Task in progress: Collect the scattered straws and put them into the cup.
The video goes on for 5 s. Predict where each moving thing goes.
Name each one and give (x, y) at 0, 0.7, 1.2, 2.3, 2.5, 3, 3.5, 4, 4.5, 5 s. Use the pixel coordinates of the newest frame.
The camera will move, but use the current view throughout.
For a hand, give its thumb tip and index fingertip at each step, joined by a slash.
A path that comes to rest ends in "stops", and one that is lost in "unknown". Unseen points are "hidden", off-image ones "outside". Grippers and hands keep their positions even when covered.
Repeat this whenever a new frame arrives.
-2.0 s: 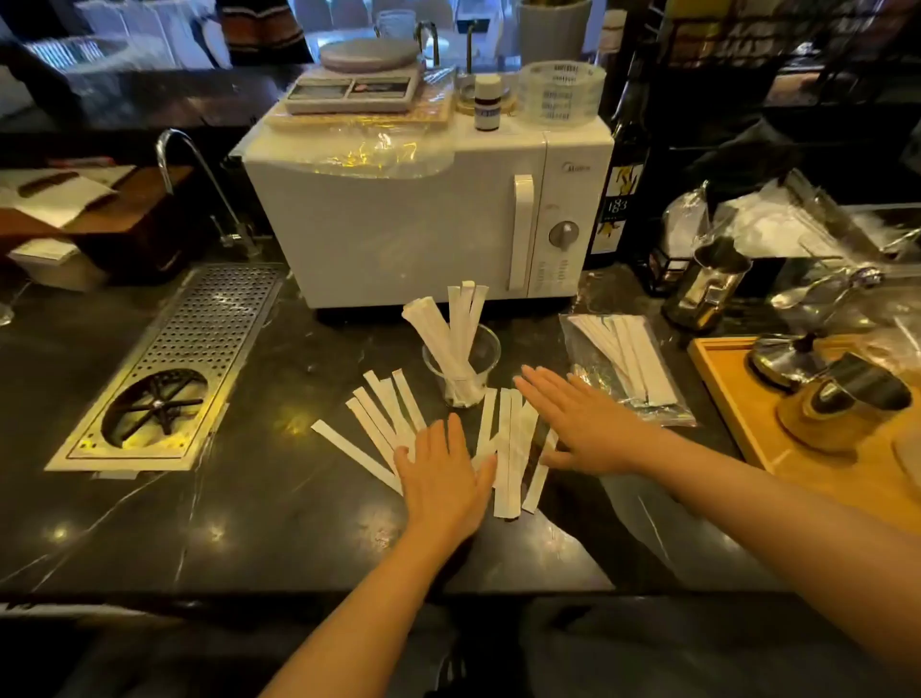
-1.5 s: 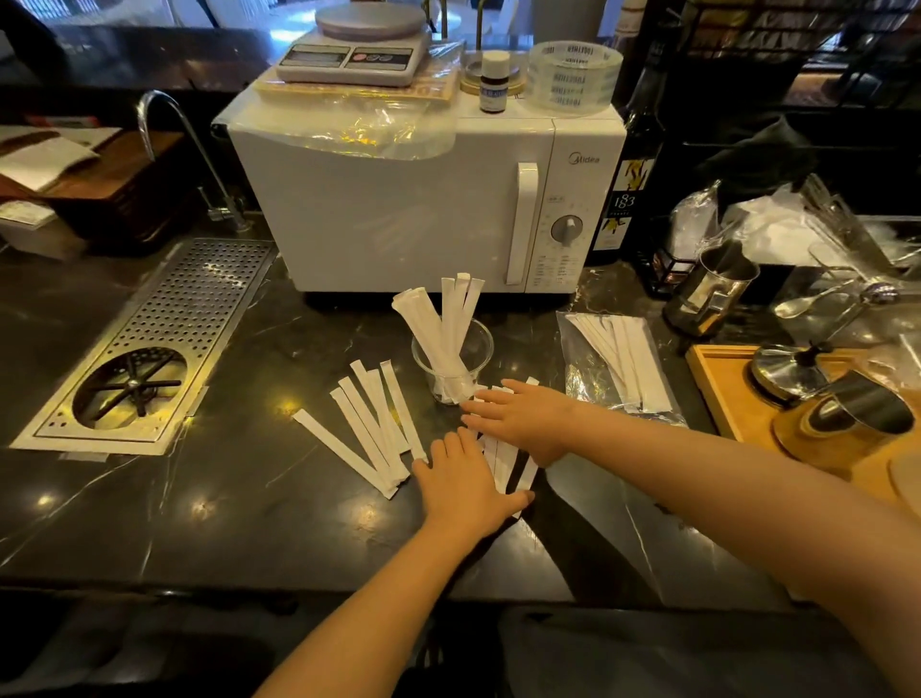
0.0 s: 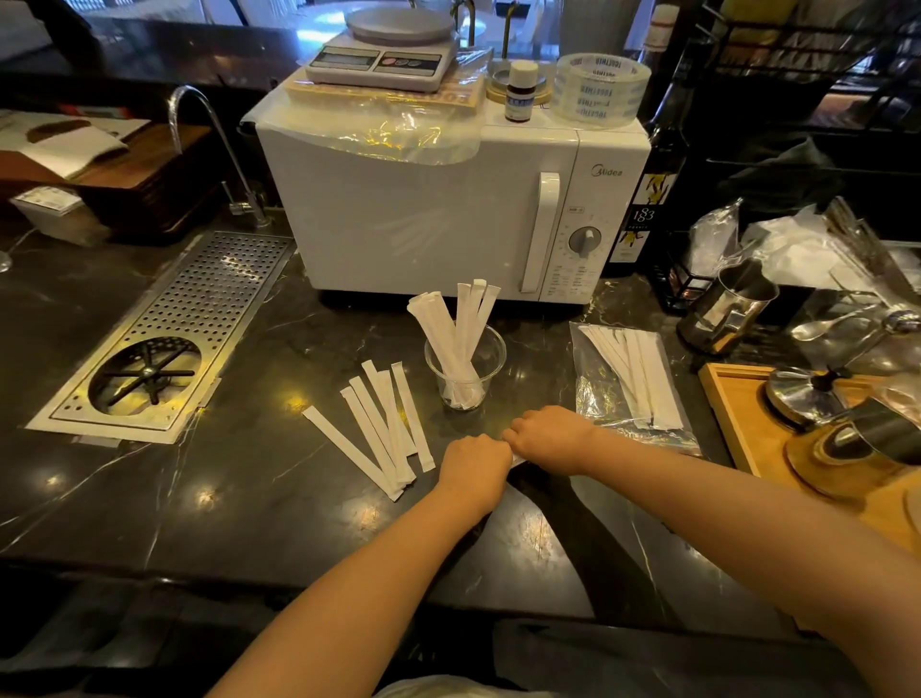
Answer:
bunch of paper-wrapped straws: (514, 461) (496, 439) (412, 434) (290, 449) (294, 451) (299, 450) (312, 435) (334, 387) (443, 351) (457, 348)
bunch of paper-wrapped straws: (377, 427) (377, 427) (377, 427) (372, 434) (381, 431) (385, 428) (390, 433) (390, 379) (457, 350) (465, 347)
left hand: (487, 462)/(486, 461) (505, 456)/(501, 472) (427, 427)/(432, 436) (319, 444)/(324, 463) (322, 446)/(328, 466) (327, 446)/(335, 461) (339, 431)/(342, 448) (380, 378)/(380, 392) (488, 401)/(482, 354) (499, 381)/(505, 363)
right hand: (531, 444)/(512, 432) (496, 425)/(491, 410) (413, 417)/(382, 388) (344, 443)/(384, 372) (352, 443)/(390, 389) (378, 435)/(382, 419) (388, 428)/(387, 419) (365, 383)/(389, 389) (438, 352)/(437, 328) (436, 372)/(457, 339)

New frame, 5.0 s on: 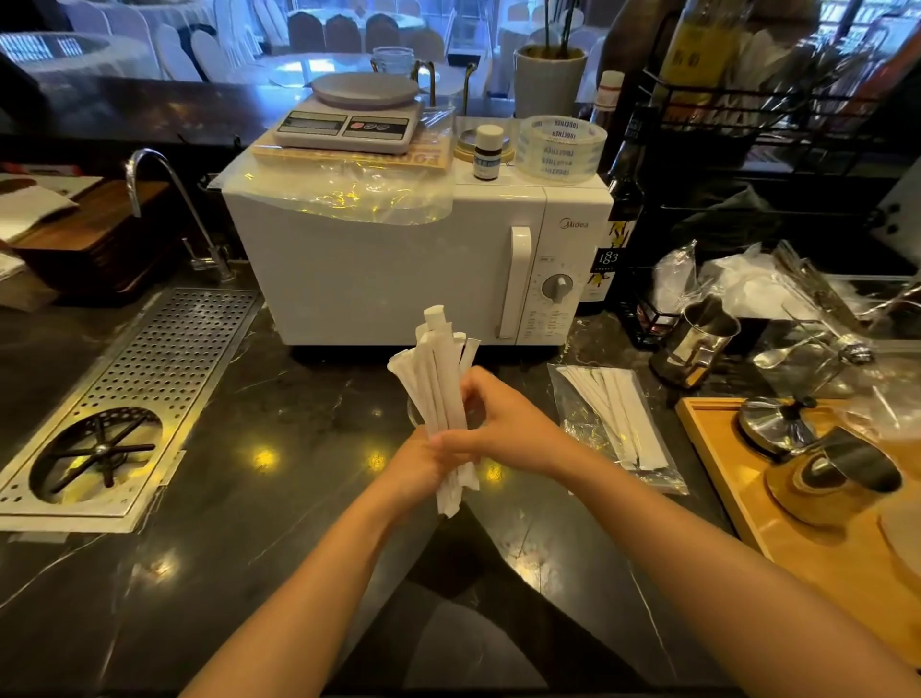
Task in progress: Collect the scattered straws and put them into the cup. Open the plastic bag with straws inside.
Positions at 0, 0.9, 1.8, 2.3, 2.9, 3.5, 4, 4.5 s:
bunch of paper-wrapped straws: (445, 413) (484, 462) (448, 375) (448, 389) stops
bunch of paper-wrapped straws: (452, 410) (486, 463) (451, 376) (451, 390) stops
left hand: (488, 441)/(494, 423) (496, 482)/(503, 449) (466, 374)/(461, 331) (449, 365)/(446, 322) (425, 370)/(432, 318) (442, 348)/(429, 287) (571, 352)/(567, 294) (624, 473)/(621, 424)
right hand: (424, 438)/(442, 400) (449, 462)/(453, 448) (419, 345)/(414, 334) (435, 359)/(429, 350) (440, 379)/(426, 327) (448, 367)/(462, 296) (570, 347)/(601, 287) (633, 453)/(669, 407)

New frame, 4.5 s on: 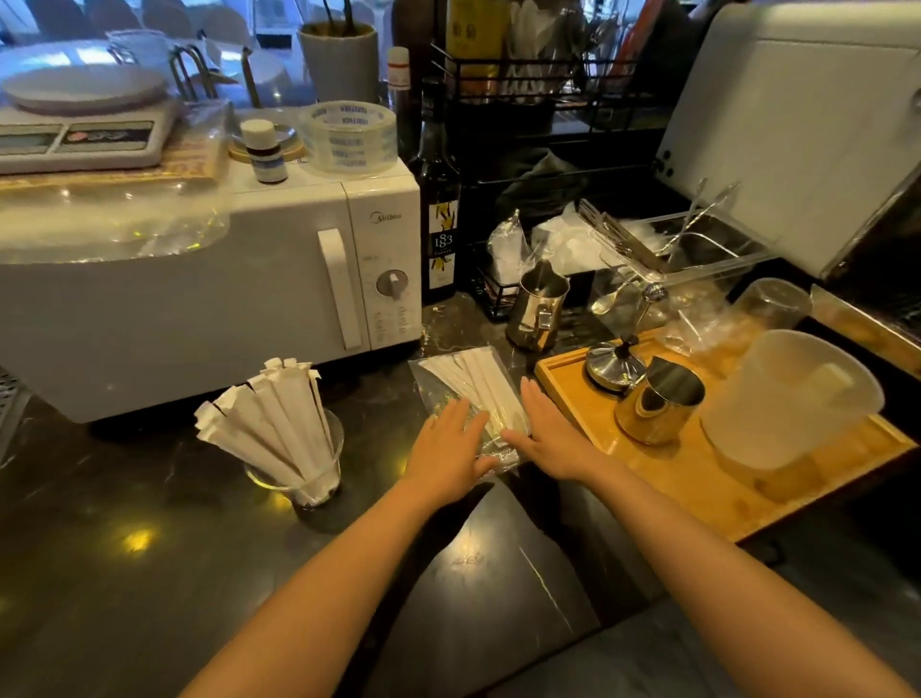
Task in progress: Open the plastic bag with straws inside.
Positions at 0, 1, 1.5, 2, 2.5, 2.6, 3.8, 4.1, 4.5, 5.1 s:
clear plastic zip bag: (475, 403) (474, 398) (473, 396) (476, 417) (477, 428) (477, 432) (483, 436) (484, 441) (468, 454) (464, 454)
batch of white wrapped straws: (479, 389) (485, 380) (475, 428) (466, 474) (470, 508) (470, 520) (470, 578) (474, 601) (449, 621) (459, 603)
left hand: (495, 454)/(484, 406) (489, 434)/(480, 446) (487, 339)/(491, 354) (490, 362)/(477, 377) (492, 346)/(492, 380) (493, 348)/(492, 382) (493, 380)/(491, 415) (481, 386)/(484, 419) (470, 382)/(479, 414) (434, 377)/(431, 405)
right hand: (498, 432)/(522, 377) (526, 416)/(521, 418) (488, 354)/(498, 336) (455, 389)/(465, 371) (485, 371)/(476, 373) (491, 369)/(480, 382) (502, 390)/(489, 415) (481, 394)/(486, 423) (476, 387)/(473, 415) (515, 396)/(531, 422)

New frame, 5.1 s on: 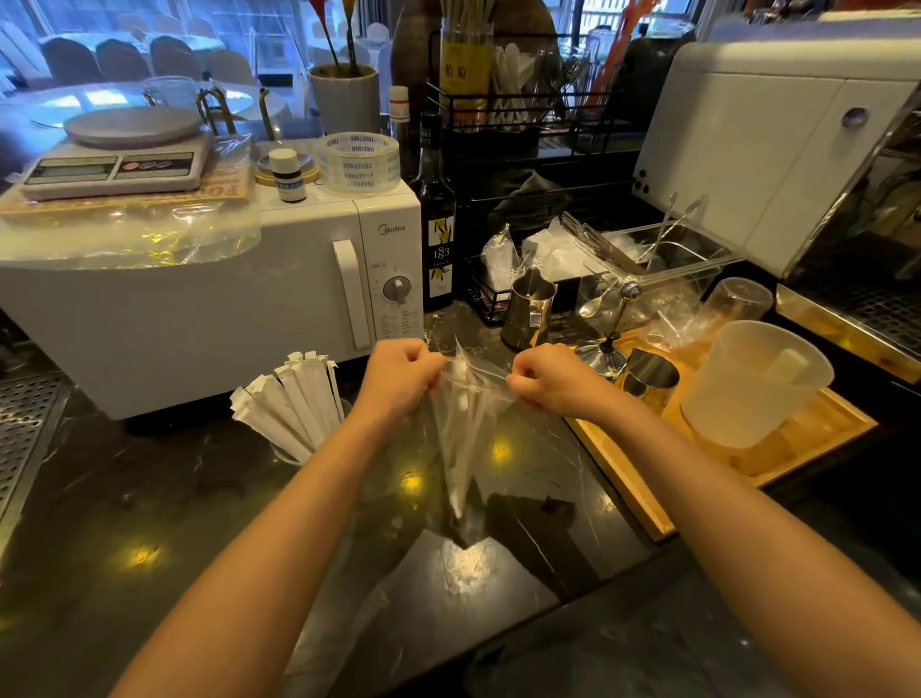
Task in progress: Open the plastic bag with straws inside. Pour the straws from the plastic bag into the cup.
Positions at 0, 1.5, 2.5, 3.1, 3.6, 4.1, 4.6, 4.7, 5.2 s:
clear plastic zip bag: (465, 426) (454, 464) (321, 347) (273, 354) (281, 370) (274, 365) (265, 356) (270, 358) (270, 304)
batch of white wrapped straws: (463, 439) (438, 454) (328, 335) (286, 339) (299, 367) (304, 396) (300, 410) stops
left hand: (438, 360)/(436, 380) (496, 374)/(523, 389) (306, 338)/(314, 314) (276, 348)/(253, 293) (282, 364)/(257, 313) (276, 360)/(256, 316) (266, 344)/(253, 304) (264, 343)/(262, 311) (245, 296)/(265, 278)
right hand: (509, 376)/(523, 395) (436, 379)/(405, 393) (327, 326)/(302, 283) (283, 336)/(269, 289) (290, 353)/(277, 314) (282, 349)/(254, 309) (277, 319)/(252, 309) (285, 322)/(260, 325) (294, 269)/(269, 282)

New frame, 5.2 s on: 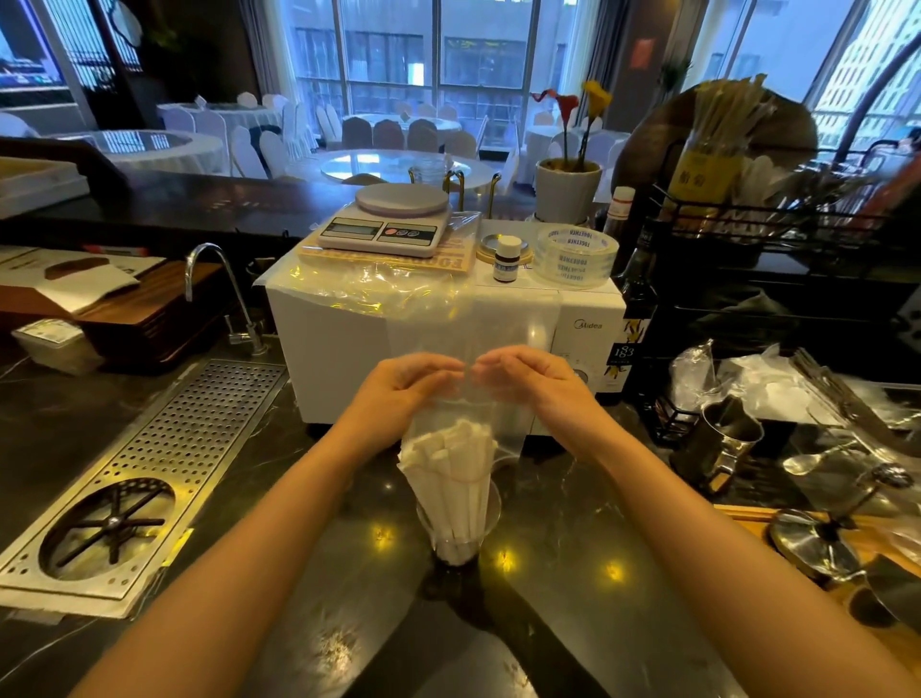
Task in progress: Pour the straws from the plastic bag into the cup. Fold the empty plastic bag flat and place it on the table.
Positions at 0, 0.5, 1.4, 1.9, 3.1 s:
clear plastic zip bag: (468, 381) (531, 320) (615, 516) (608, 530) (606, 527)
left hand: (449, 368)/(471, 357) (481, 286)/(504, 282) (580, 502)/(553, 463) (568, 540)/(580, 509) (600, 569)/(577, 513)
right hand: (497, 355)/(473, 362) (578, 275)/(559, 281) (663, 501)/(656, 511) (645, 521)/(648, 507) (639, 565)/(633, 513)

